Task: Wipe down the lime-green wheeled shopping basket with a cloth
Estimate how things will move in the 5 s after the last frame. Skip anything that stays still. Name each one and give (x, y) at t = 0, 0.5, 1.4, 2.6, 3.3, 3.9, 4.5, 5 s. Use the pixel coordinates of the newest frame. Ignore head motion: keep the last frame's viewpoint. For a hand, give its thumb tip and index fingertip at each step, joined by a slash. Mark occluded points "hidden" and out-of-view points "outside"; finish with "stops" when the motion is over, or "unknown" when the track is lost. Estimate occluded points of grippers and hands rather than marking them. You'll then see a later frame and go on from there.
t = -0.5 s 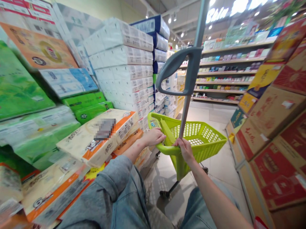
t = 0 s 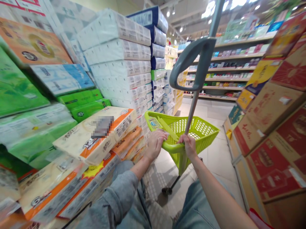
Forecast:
lime-green wheeled shopping basket: (182, 135) (180, 135) (176, 133) (177, 133) (181, 133) (178, 132) stops
left hand: (163, 138)/(168, 140) (175, 155)/(184, 148) (165, 129)/(168, 129) (164, 126)/(165, 124) (178, 137)/(173, 139) (159, 119)/(158, 124) (159, 121)/(158, 127) (173, 135)/(176, 133)

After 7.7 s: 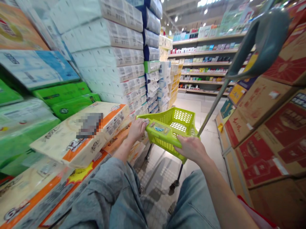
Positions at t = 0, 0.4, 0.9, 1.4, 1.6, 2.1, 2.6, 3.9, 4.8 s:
lime-green wheeled shopping basket: (170, 128) (171, 130) (170, 131) (171, 132) (174, 132) stops
small whitish cloth: (145, 125) (144, 138) (151, 133) (160, 131) (163, 132) (145, 132) (151, 132) (156, 148) (159, 139)
left hand: (146, 123)/(148, 123) (154, 121)/(150, 128) (152, 136)/(154, 129) (159, 133)/(157, 132) (163, 133)/(159, 133) (144, 134)/(149, 130) (150, 132)/(154, 132) (171, 136)/(161, 143) (161, 139)/(163, 138)
right hand: (176, 145)/(180, 143) (182, 147)/(186, 143) (185, 146)/(187, 139) (175, 125)/(177, 129) (178, 126)/(180, 132) (177, 127)/(180, 133) (184, 126)/(185, 131) (188, 125)/(190, 132) (188, 124)/(190, 130)

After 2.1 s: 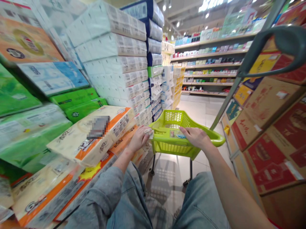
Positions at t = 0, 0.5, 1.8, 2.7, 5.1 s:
small whitish cloth: (149, 133) (155, 133) (159, 149) (163, 139) (184, 140)
left hand: (149, 135)/(153, 131) (154, 133)/(158, 133) (174, 136)/(165, 143) (164, 140)/(166, 139) (183, 143)/(185, 142)
right hand: (180, 128)/(183, 134) (187, 127)/(188, 133) (190, 126)/(193, 134) (191, 126)/(193, 132) (202, 124)/(203, 128)

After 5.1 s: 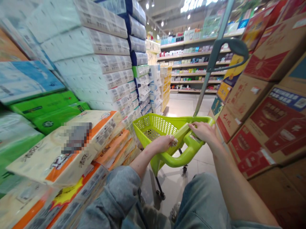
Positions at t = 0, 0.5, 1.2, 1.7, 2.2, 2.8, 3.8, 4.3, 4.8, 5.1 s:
small whitish cloth: (174, 141) (185, 137) (193, 124) (189, 130) (182, 136) (186, 162) (169, 153) (154, 140) (164, 154) (159, 152)
left hand: (173, 145)/(175, 144) (183, 140)/(186, 133) (192, 125)/(193, 122) (188, 134)/(191, 128) (181, 141)/(188, 138) (186, 170)/(186, 158) (168, 158)/(173, 153) (151, 142)/(155, 139) (161, 160)/(166, 149) (157, 153)/(161, 146)
right hand: (189, 124)/(191, 127) (197, 122)/(193, 121) (196, 121)/(194, 119) (196, 123)/(194, 122) (196, 123)/(193, 123) (196, 123)/(194, 124) stops

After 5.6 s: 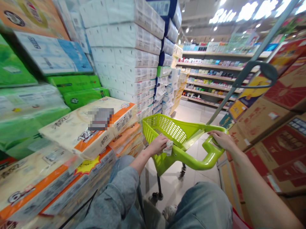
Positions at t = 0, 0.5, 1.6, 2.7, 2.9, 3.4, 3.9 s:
small whitish cloth: (168, 147) (174, 150) (172, 150) (161, 140) (162, 146) (170, 157) (169, 162)
left hand: (168, 144)/(171, 144) (173, 146)/(173, 145) (170, 145)/(172, 145) (157, 141)/(159, 134) (159, 145)/(161, 141) (171, 161)/(175, 161) (168, 165)/(172, 162)
right hand: (212, 133)/(208, 134) (185, 144)/(189, 152) (186, 150)/(192, 157) (192, 152)/(197, 158) (191, 151)/(196, 158) (186, 149)/(191, 156) (187, 149)/(191, 156)

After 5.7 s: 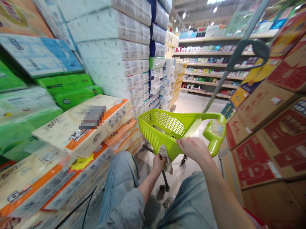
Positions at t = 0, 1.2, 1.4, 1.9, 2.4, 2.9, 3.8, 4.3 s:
small whitish cloth: (165, 158) (164, 133) (166, 135) (171, 137) (163, 133) (178, 139) (173, 137) (159, 131)
left hand: (165, 158)/(165, 157) (159, 136)/(164, 131) (164, 139)/(168, 134) (169, 137)/(172, 137) (162, 133)/(164, 133) (177, 141)/(179, 139) (174, 139)/(172, 137) (159, 133)/(158, 132)
right hand: (179, 140)/(185, 148) (180, 141)/(186, 149) (182, 142)/(188, 149) (188, 141)/(193, 146) (188, 139)/(192, 144) (190, 140)/(195, 144) (187, 138)/(192, 144) (186, 139)/(191, 145)

